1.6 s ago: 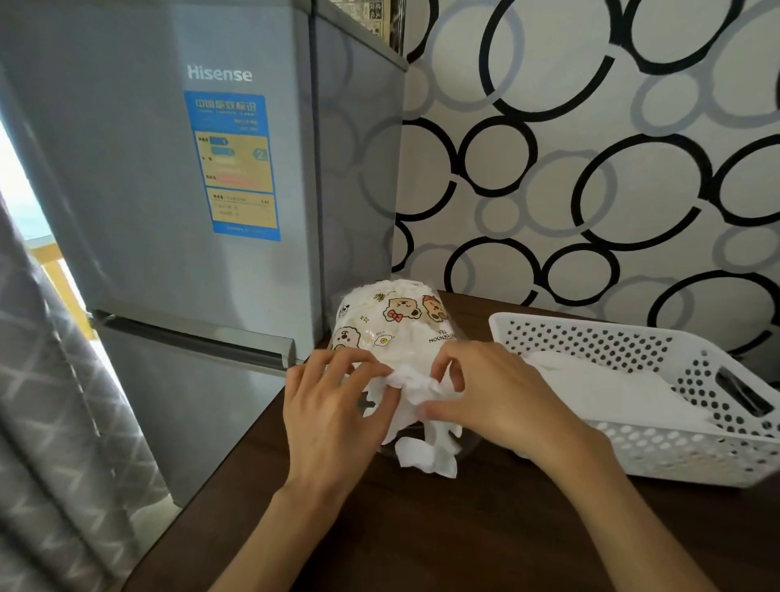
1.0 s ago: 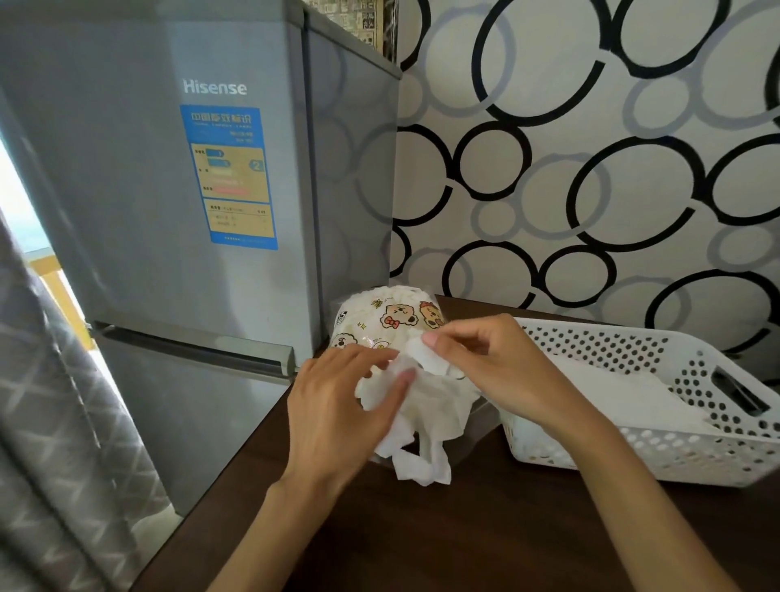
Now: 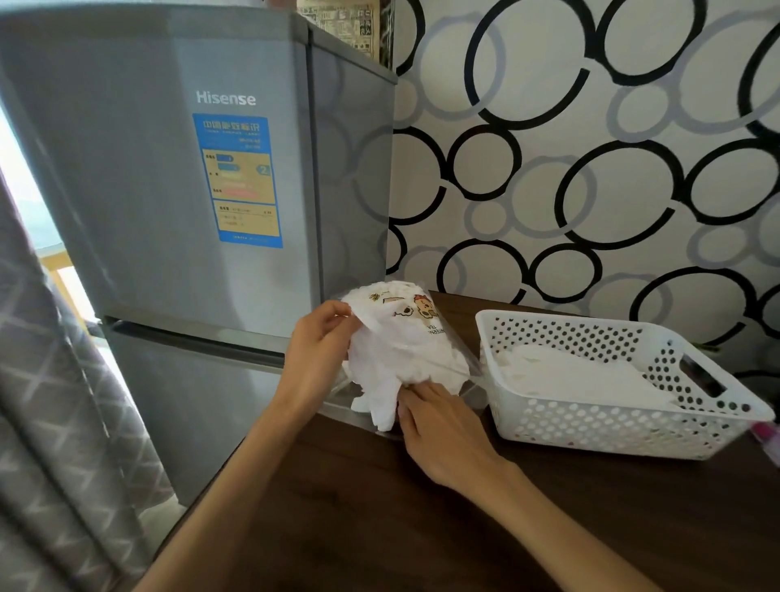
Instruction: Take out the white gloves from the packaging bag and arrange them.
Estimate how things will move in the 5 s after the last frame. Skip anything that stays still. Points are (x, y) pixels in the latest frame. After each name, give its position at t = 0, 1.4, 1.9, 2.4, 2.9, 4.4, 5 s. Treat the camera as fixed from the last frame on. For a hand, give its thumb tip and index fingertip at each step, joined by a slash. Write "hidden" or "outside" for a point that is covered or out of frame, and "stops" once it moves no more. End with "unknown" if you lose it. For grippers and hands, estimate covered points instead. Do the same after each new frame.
white glove: (388, 360) (570, 308) (589, 327) (586, 332) (603, 315) (595, 343) (602, 375)
left hand: (363, 312)/(371, 316) (545, 246)/(542, 209) (578, 272)/(601, 288) (581, 293)/(565, 296) (561, 265)/(545, 310) (554, 290)/(546, 290) (581, 340)/(571, 315)
right hand: (397, 400)/(389, 381) (570, 315)/(569, 276) (574, 295)/(574, 259) (607, 315)/(601, 321) (672, 259)/(663, 254) (647, 307)/(641, 314) (655, 335)/(654, 314)

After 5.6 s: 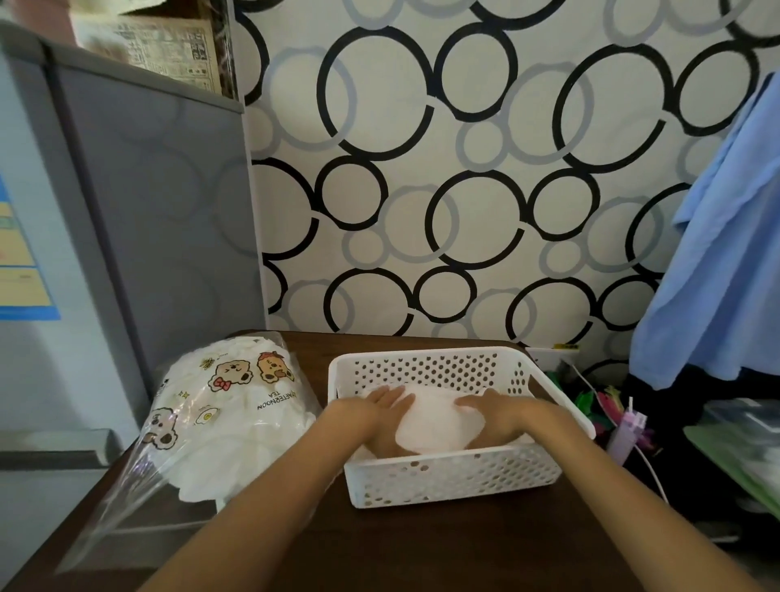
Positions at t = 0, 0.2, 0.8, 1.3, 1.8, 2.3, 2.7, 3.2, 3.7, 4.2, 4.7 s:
white glove: (439, 425) (409, 428) (409, 428) (409, 428) (409, 428) (409, 428) (409, 428) (409, 428) (409, 428) (409, 428) hidden
white glove: hidden hidden (184, 478) (156, 494) (171, 452) (272, 381) (224, 388) (287, 389) (316, 380) (327, 312) (408, 396)
left hand: (412, 455)/(415, 387) (352, 387)/(363, 326) (199, 409)/(202, 409) (210, 417)/(216, 410) (239, 403)/(259, 388) (238, 335)/(256, 350) (283, 311)/(307, 338) (294, 341)/(319, 352) (317, 348)/(318, 369) (257, 285)/(279, 287) (354, 338)/(363, 335)
right hand: (461, 449)/(456, 398) (453, 400)/(455, 367) (218, 472)/(232, 437) (218, 452)/(241, 452) (264, 371)/(277, 379) (363, 309)/(373, 292) (235, 394)/(283, 335) (363, 319)/(337, 300) (398, 289)/(395, 314) (422, 258)/(408, 282) (471, 359)/(462, 368)

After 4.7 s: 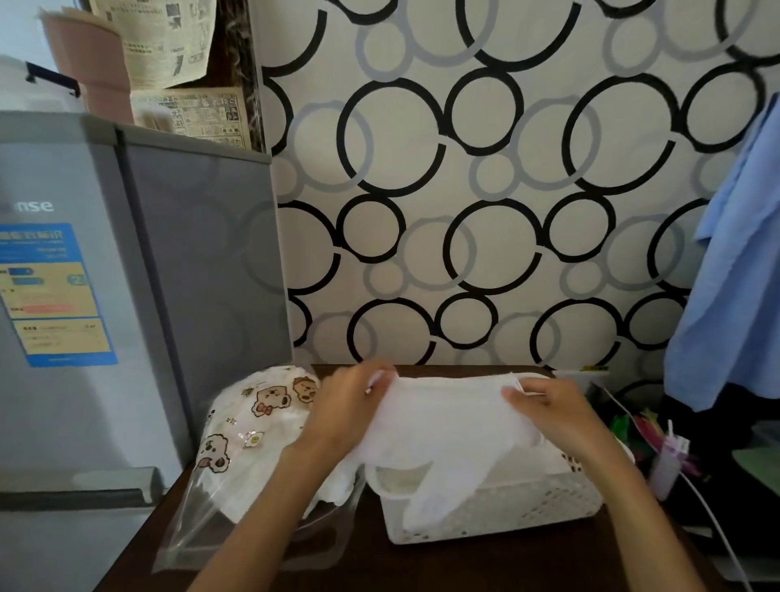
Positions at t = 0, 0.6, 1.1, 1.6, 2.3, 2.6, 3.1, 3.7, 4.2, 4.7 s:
white glove: (445, 427) (474, 438) (469, 445) (475, 449) (466, 453) (376, 470) stops
white glove: hidden hidden hidden hidden hidden hidden (292, 476) (275, 487) (324, 436) (304, 409)
left hand: (386, 370)/(394, 367) (428, 381)/(433, 356) (432, 458)/(417, 433) (456, 412)/(424, 407) (451, 477)/(423, 423) (272, 467)/(273, 405) (246, 431)/(252, 443) (258, 437)/(259, 447) (304, 422)/(324, 414) (296, 344)/(300, 373)
right hand: (503, 387)/(494, 396) (517, 395)/(526, 380) (534, 455)/(509, 438) (529, 413)/(523, 415) (496, 480)/(483, 427) (406, 418)/(394, 408) (285, 485)/(294, 474) (273, 468)/(293, 462) (335, 361)/(334, 375) (324, 354)/(342, 350)

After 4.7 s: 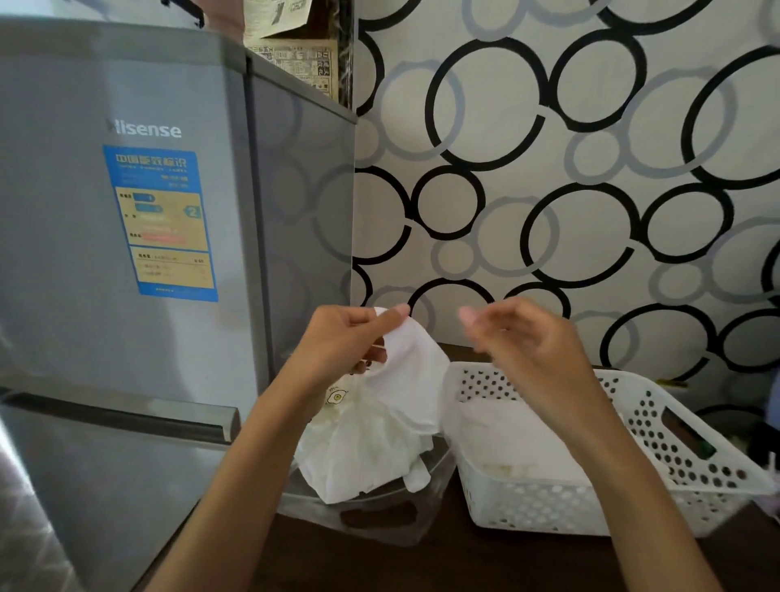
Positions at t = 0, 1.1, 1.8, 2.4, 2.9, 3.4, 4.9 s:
white glove: (408, 372) (506, 395) (583, 296) (532, 422) (558, 441) (566, 428) (569, 447)
left hand: (407, 303)/(406, 335) (499, 365)/(471, 379) (478, 249)/(488, 282) (507, 367)/(498, 376) (524, 392)/(509, 389) (499, 360)/(499, 361) (519, 475)/(508, 412)
right hand: (462, 312)/(467, 313) (512, 341)/(493, 341) (672, 234)/(646, 250) (596, 382)/(593, 388) (625, 396)/(628, 404) (626, 384)/(624, 382) (611, 485)/(583, 425)

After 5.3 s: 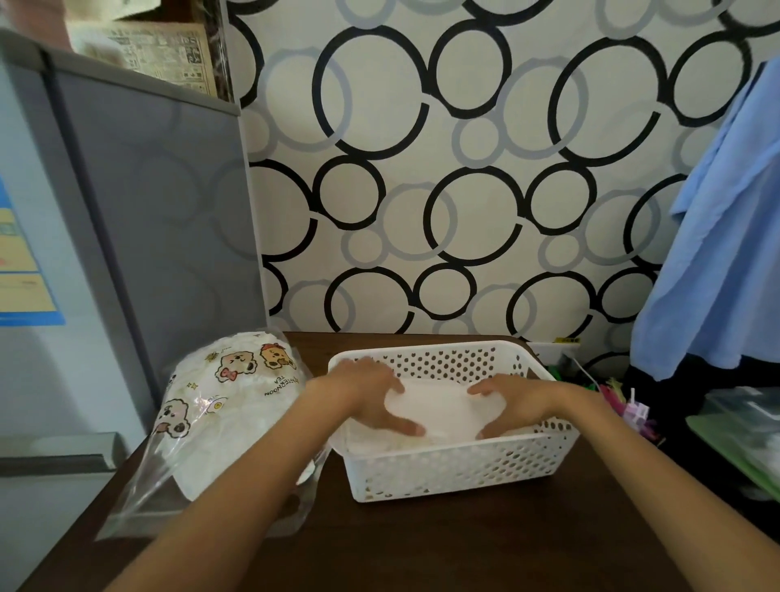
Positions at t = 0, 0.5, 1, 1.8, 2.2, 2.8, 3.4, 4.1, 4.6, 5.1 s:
white glove: hidden hidden (225, 456) (208, 447) (216, 423) (189, 372) (263, 371) (366, 361) (434, 323) (364, 334)
left hand: (424, 429)/(405, 387) (253, 435)/(250, 404) (230, 399)/(247, 410) (240, 416)/(250, 410) (257, 420)/(259, 396) (215, 301)/(229, 307) (288, 320)/(304, 314) (363, 334)/(337, 351) (398, 291)/(413, 317) (308, 268)/(321, 268)
right hand: (476, 434)/(465, 386) (283, 430)/(268, 419) (252, 462)/(252, 465) (266, 408)/(262, 397) (258, 386)/(256, 382) (269, 352)/(267, 354) (247, 396)/(277, 349) (392, 291)/(397, 283) (515, 232)/(501, 239) (445, 263)/(429, 281)

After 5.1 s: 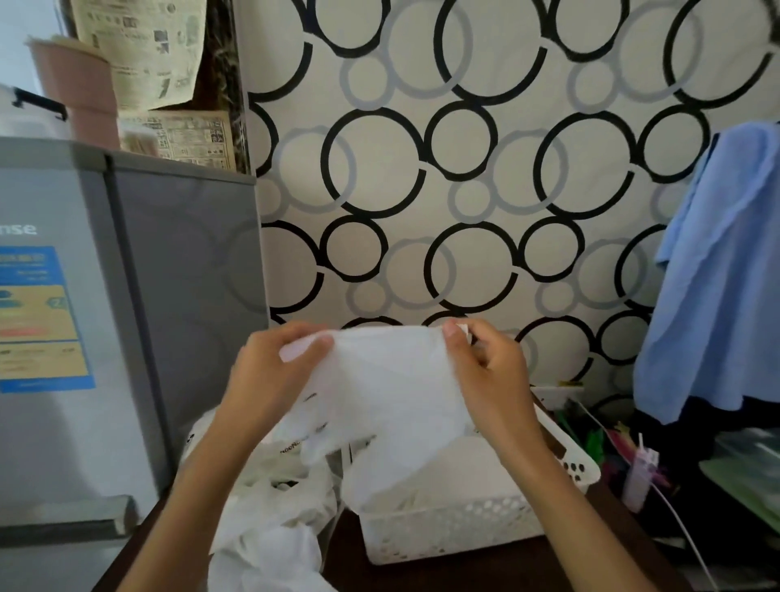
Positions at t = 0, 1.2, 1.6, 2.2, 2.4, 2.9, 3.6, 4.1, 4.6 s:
white glove: (384, 397) (448, 462) (449, 466) (450, 472) (451, 472) (434, 504) stops
white glove: (271, 559) (271, 559) (271, 559) (271, 559) (271, 559) outside (303, 527) (352, 411) (364, 422)
left hand: (327, 331)/(339, 331) (402, 452)/(413, 451) (421, 503)/(418, 503) (407, 506)/(411, 454) (413, 502)/(412, 450) (244, 552)/(259, 522) (220, 533)/(234, 508) (303, 422)/(306, 429) (368, 386)/(373, 406)
right hand: (451, 325)/(437, 341) (486, 480)/(474, 437) (491, 488)/(470, 453) (508, 501)/(469, 445) (505, 495)/(472, 445) (268, 572)/(277, 539) (296, 466)/(299, 489) (391, 402)/(380, 391) (343, 448)/(365, 403)

